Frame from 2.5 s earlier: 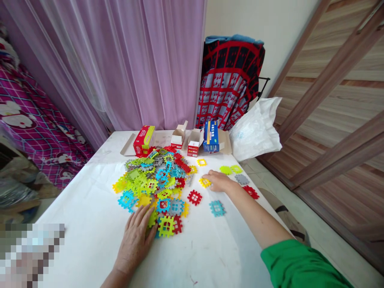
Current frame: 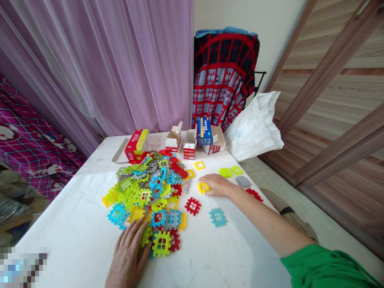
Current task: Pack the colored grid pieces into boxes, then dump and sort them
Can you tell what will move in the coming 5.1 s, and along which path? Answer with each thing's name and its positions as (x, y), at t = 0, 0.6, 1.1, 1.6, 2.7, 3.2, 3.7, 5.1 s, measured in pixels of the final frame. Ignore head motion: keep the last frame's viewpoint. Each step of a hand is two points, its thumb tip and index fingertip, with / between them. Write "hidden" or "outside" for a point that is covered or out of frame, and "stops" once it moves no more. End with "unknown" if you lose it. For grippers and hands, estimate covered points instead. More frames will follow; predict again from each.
yellow grid piece: (203, 188) (216, 173) (225, 162) (228, 165) stops
left hand: (148, 242)/(149, 222) (147, 243)/(149, 221) (149, 242)/(149, 221) (150, 241)/(149, 222) (146, 237)/(143, 218) (144, 239)/(140, 220) (145, 240)/(143, 224) (172, 227)/(172, 221)

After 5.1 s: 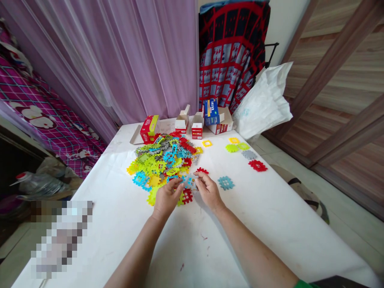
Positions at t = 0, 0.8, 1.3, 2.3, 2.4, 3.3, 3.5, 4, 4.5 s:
gray grid piece: (188, 181) (185, 179) (182, 178) (233, 160) (234, 161) (236, 156) (237, 156) (235, 157) (233, 159)
left hand: (184, 184)/(184, 182) (181, 186)/(181, 191) (182, 185)/(181, 188) (178, 184)/(181, 185) (179, 185)/(181, 186) (177, 184)/(180, 186) (165, 180)/(169, 181) (138, 176)/(145, 176) (140, 178)/(147, 178)
right hand: (197, 179)/(192, 175) (190, 187)/(187, 174) (190, 190)/(186, 178) (238, 166)/(232, 156) (242, 165)/(234, 155) (237, 160)/(233, 160) (237, 161)/(234, 159) (237, 161)/(235, 159) (237, 166)/(232, 162)

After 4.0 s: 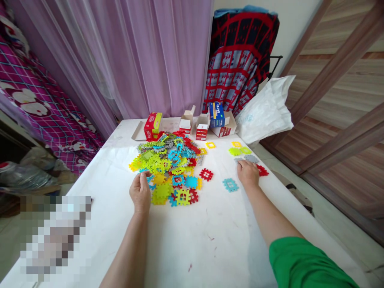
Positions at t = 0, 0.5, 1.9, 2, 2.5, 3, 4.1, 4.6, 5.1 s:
solid bright blue piece: (191, 182) (191, 182) (195, 182) (192, 185) (187, 189) (204, 180) (244, 182) hidden hidden
left hand: (144, 173)/(150, 174) (145, 175)/(151, 176) (170, 180)/(170, 179) (176, 184)/(176, 181) (182, 188)/(181, 192) (175, 184)/(178, 186) (158, 177)/(162, 178) stops
right hand: (240, 164)/(237, 162) (241, 169)/(236, 165) (204, 179)/(202, 187) (200, 182)/(200, 190) (192, 192)/(192, 178) (202, 187)/(206, 173) (242, 183)/(245, 177) (228, 188)/(228, 179) (229, 188)/(229, 180)

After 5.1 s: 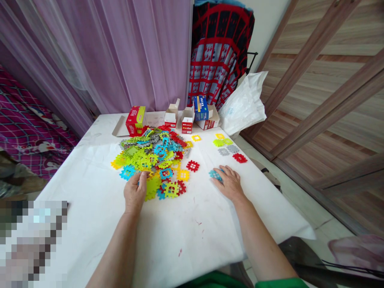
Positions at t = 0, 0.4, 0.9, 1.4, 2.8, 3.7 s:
left hand: (144, 173)/(149, 174) (144, 173)/(149, 174) (140, 173)/(145, 174) (140, 171)/(145, 171) (139, 198)/(145, 200) (172, 191)/(168, 190)
right hand: (213, 178)/(213, 170) (213, 178)/(213, 170) (212, 177)/(213, 168) (211, 177)/(213, 167) (174, 201)/(171, 185) (181, 196)/(180, 182)

